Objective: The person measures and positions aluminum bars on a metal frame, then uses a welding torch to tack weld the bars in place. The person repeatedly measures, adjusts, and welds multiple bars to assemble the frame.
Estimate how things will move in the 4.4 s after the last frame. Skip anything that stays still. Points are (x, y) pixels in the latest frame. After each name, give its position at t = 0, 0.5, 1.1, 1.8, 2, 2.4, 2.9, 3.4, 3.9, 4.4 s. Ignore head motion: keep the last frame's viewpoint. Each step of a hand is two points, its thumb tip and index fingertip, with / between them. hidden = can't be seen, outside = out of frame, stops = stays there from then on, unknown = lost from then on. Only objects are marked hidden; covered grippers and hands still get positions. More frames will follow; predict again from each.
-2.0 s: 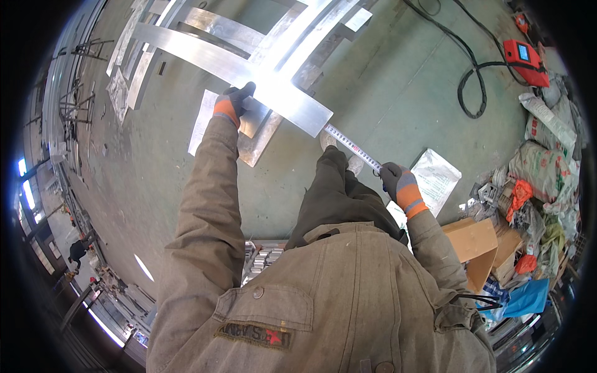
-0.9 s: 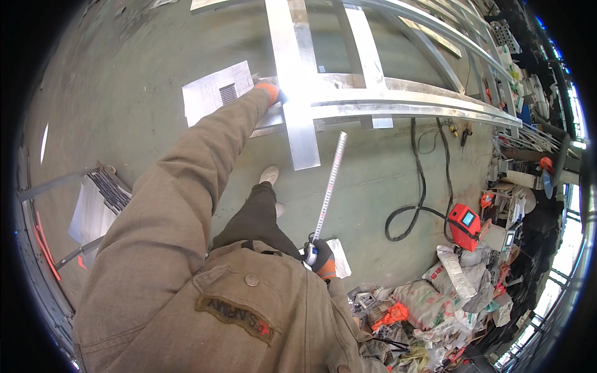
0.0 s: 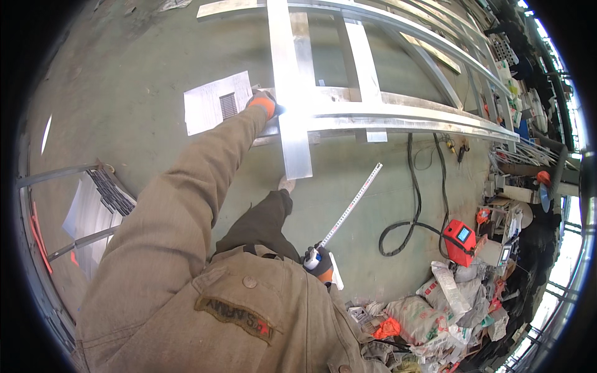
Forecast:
blue and white tape measure: (312, 258) (345, 227) (363, 204) (405, 200) (426, 207) (464, 220) (456, 197) hidden hidden hidden
silver welding torch with black cable: (469, 252) (469, 252) (469, 252) (469, 252) (469, 252) (469, 252) (469, 252) (469, 252) (465, 254) (463, 272)
short wide aluminum crossbar: (288, 84) (285, 62) (281, 69) (298, 62) stops
left hand: (286, 110)/(267, 103) (281, 116)/(266, 111) (268, 117)/(258, 111) (337, 121)/(331, 104) (412, 172)/(410, 164) (472, 217)/(467, 221) (455, 205)/(454, 198) (449, 223)/(444, 217) (457, 242)/(451, 238) (442, 308)/(434, 311)
right hand: (312, 253)/(313, 247) (353, 218)/(350, 216) (371, 194)/(367, 193) (417, 190)/(408, 189) (438, 198)/(429, 196) (466, 218)/(466, 214) (474, 256)/(471, 256) (464, 250)/(462, 256) (458, 251)/(456, 254) (458, 261)/(454, 261)

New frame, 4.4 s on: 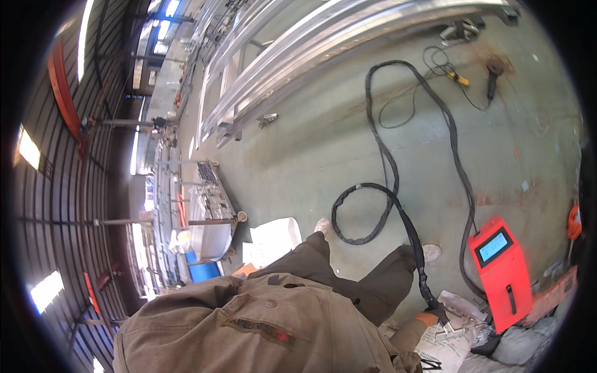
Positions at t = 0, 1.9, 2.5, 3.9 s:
silver welding torch with black cable: (450, 331) (194, 125) (197, 131) (200, 131)
left hand: (250, 286)/(248, 282) (200, 133)/(202, 127) stops
right hand: (446, 298)/(446, 299) (190, 131)/(192, 130) (194, 136)/(198, 133) (197, 136)/(202, 134)

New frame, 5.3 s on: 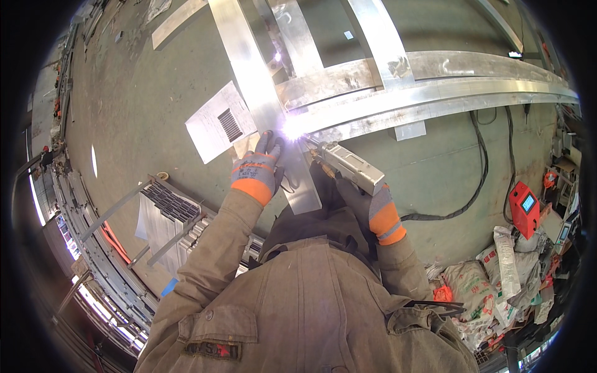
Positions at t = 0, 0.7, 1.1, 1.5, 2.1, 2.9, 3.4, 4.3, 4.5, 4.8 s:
blue and white tape measure: hidden hidden hidden hidden hidden (210, 179) (197, 177) (138, 157) (138, 142) (133, 121)
silver welding torch with black cable: (350, 165) (390, 163) (393, 153) (359, 198) (278, 237) (367, 34) (349, 30) (345, 32) stops
left hand: (277, 170)/(278, 141) (267, 139)/(252, 123) (261, 149)/(250, 129) (242, 167)/(247, 138) (223, 148)/(225, 127) (218, 158)/(227, 155) (203, 165)/(213, 157) (137, 153)/(151, 141) (140, 151)/(147, 129) (134, 130)/(137, 114)
right hand: (343, 184)/(344, 171) (377, 179)/(379, 171) (376, 173)/(380, 159) (354, 212)/(359, 200) (292, 239)/(299, 234) (365, 50)/(375, 66) (352, 45)/(360, 52) (187, 144)/(194, 137) (130, 147)/(138, 145) (126, 130)/(132, 130)

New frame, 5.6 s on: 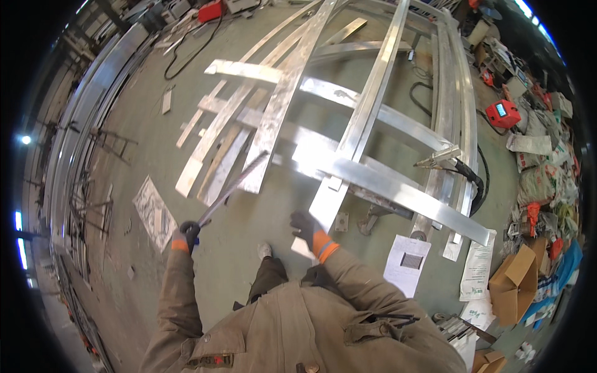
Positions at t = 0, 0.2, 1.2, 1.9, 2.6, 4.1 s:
blue and white tape measure: (193, 234) (197, 225) (214, 140) (254, 150) stops
long flat aluminum plank: (373, 91) (373, 91) (373, 91) (373, 91) (373, 91) (362, 118)
left hand: (198, 226)/(198, 227) (202, 218)/(202, 218) (219, 139)/(217, 141) (255, 155)/(256, 154) stops
right hand: (295, 218)/(292, 210) (270, 206)/(278, 203) (249, 223)/(249, 208) (294, 209)/(296, 205) (331, 211)/(339, 214) (313, 209)/(348, 213)

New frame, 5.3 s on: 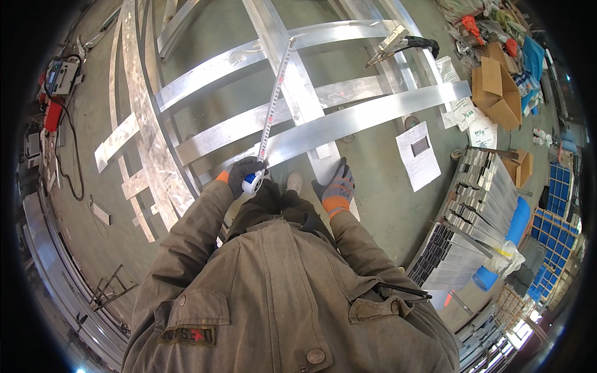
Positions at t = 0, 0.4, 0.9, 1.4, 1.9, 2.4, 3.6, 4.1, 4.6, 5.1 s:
blue and white tape measure: (252, 183) (251, 183) (252, 182) (200, 198) (210, 191) (219, 178) (240, 194) (254, 181) (253, 180) (242, 184)
left hand: (259, 165)/(264, 164) (259, 164)/(265, 164) (259, 164)/(265, 164) (207, 188)/(208, 189) (214, 190)/(214, 191) (223, 179)/(223, 180) (245, 177)/(252, 174) (262, 163)/(266, 164) (261, 162)/(266, 163) (249, 166)/(253, 168)
right hand: (314, 181)/(346, 159) (318, 180)/(349, 157) (323, 179)/(353, 155) (323, 179)/(353, 157) (325, 178)/(355, 154) (325, 178)/(355, 154) (321, 175)/(354, 155) (315, 162)/(344, 141) stops

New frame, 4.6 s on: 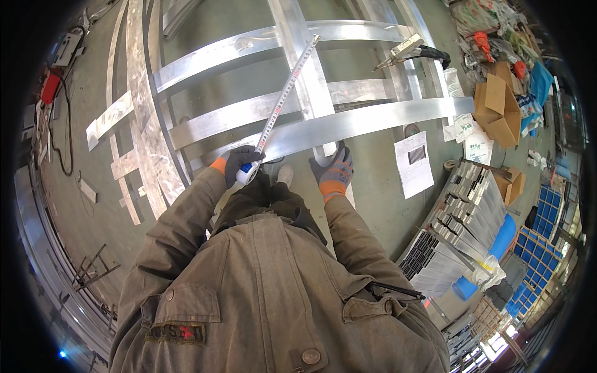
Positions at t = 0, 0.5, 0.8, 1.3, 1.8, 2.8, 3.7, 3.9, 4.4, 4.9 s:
blue and white tape measure: (247, 173) (235, 175) (184, 183) (206, 171) (215, 164) (218, 161) stops
left hand: (258, 155)/(263, 156) (244, 158)/(248, 160) (193, 176)/(193, 177) (212, 171)/(211, 172) (221, 166)/(220, 165) (223, 164)/(223, 163) stops
right hand: (313, 160)/(342, 142) (315, 160)/(345, 142) (316, 159)/(344, 141) (321, 155)/(343, 142) (323, 155)/(343, 142) (329, 150)/(346, 146) stops

